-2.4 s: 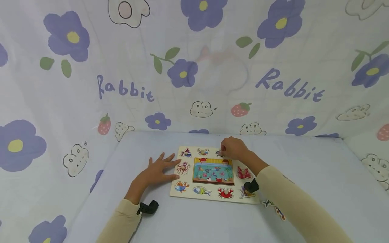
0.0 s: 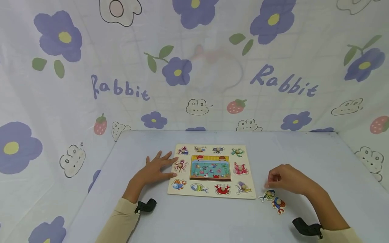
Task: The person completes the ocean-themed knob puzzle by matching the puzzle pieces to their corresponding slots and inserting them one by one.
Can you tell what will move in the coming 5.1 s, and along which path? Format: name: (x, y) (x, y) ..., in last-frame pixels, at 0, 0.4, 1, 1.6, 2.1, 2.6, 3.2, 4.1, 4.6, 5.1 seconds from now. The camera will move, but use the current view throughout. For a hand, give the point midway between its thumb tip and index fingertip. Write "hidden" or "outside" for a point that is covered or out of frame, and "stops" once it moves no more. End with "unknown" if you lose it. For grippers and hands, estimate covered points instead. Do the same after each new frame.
blue and green fish puzzle piece: (269, 195) (267, 197) (264, 187) (265, 182) (264, 176) (260, 171) (250, 170) (208, 179) (197, 185) (196, 186)
right hand: (263, 181) (266, 188) (264, 182) (261, 178) (261, 173) (258, 168) (251, 168) (213, 177) (202, 179) (200, 179)

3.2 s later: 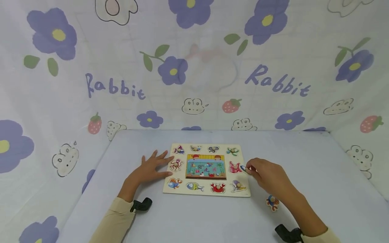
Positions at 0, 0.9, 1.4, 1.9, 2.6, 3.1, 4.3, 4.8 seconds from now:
blue and green fish puzzle piece: (244, 169) (203, 178) (193, 184) stops
right hand: (246, 167) (209, 175) (198, 178) (196, 178) (195, 179) (194, 178) (225, 178) (249, 183)

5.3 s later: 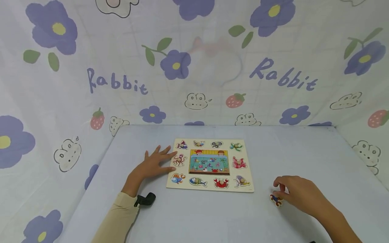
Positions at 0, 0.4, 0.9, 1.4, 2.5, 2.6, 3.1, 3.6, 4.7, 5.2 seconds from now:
blue and orange crab puzzle piece: (277, 199) (276, 197) (274, 194) (274, 193) (219, 176) (212, 176) (187, 178) (178, 178) stops
right hand: (269, 187) (272, 194) (271, 191) (270, 187) (221, 173) (215, 173) (192, 174) (183, 172) (180, 172) (179, 175)

